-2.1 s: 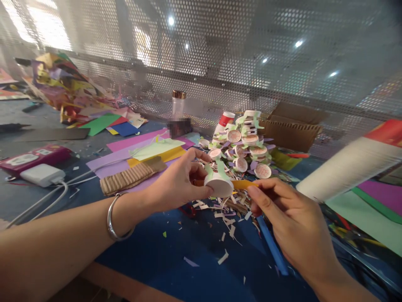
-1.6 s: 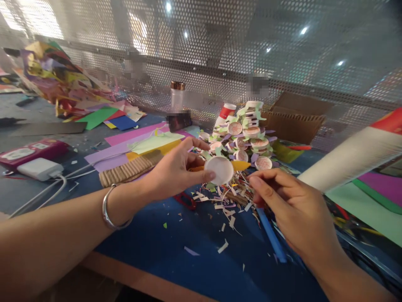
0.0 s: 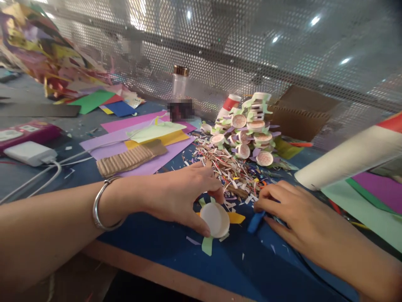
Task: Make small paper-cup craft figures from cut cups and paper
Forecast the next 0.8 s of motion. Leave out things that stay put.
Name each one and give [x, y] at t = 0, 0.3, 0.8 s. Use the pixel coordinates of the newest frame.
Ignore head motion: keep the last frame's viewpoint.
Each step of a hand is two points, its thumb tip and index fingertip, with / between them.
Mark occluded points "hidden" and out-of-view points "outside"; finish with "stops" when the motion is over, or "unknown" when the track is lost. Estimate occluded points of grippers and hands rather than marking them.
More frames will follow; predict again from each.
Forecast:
blue marker pen: [256, 221] [272, 198] [260, 210]
right hand: [268, 212]/[260, 217] [270, 200]/[271, 198] [248, 221]/[246, 212]

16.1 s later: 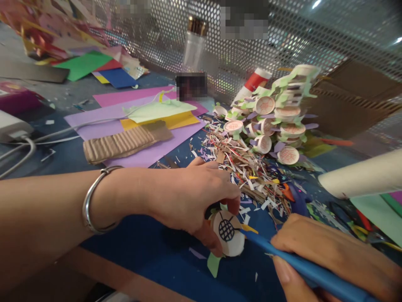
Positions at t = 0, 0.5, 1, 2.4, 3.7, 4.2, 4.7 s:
paper-cup turtle with yellow head and green legs: [228, 233] [228, 233] [229, 233] [228, 231] [229, 223] [227, 215] [227, 215]
blue marker pen: hidden [311, 274] [310, 260] [284, 255] hidden hidden [341, 195]
left hand: [223, 257]/[231, 217] [226, 261]/[232, 217] [222, 256]/[232, 218] [217, 246]/[231, 218] [225, 245]/[236, 208] unknown

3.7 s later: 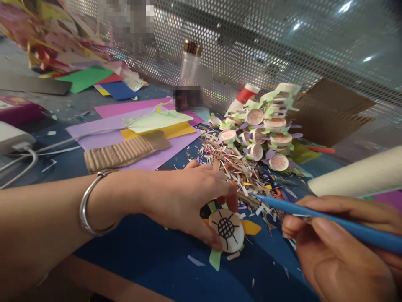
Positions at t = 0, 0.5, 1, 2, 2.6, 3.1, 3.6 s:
paper-cup turtle with yellow head and green legs: [227, 231] [225, 223] stops
blue marker pen: hidden hidden [322, 200] [301, 241] [269, 234] [278, 235] [272, 243]

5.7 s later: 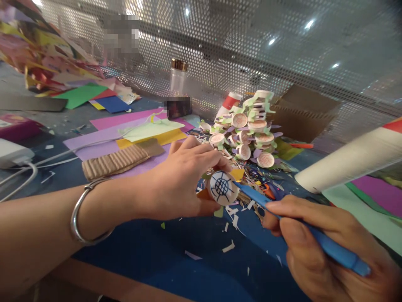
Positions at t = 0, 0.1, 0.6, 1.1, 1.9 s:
paper-cup turtle with yellow head and green legs: [222, 188] [224, 194] [225, 195] [232, 186] [230, 203]
blue marker pen: [301, 227] [296, 225] [293, 232] [310, 252] [299, 233]
left hand: [217, 203]/[225, 176] [215, 207]/[227, 182] [212, 206]/[229, 184] [223, 194]/[243, 177] [222, 217]/[236, 194]
right hand: [278, 220]/[271, 207] [274, 216]/[262, 208] [275, 218]/[260, 215] [278, 229]/[261, 228] [278, 218]/[264, 219]

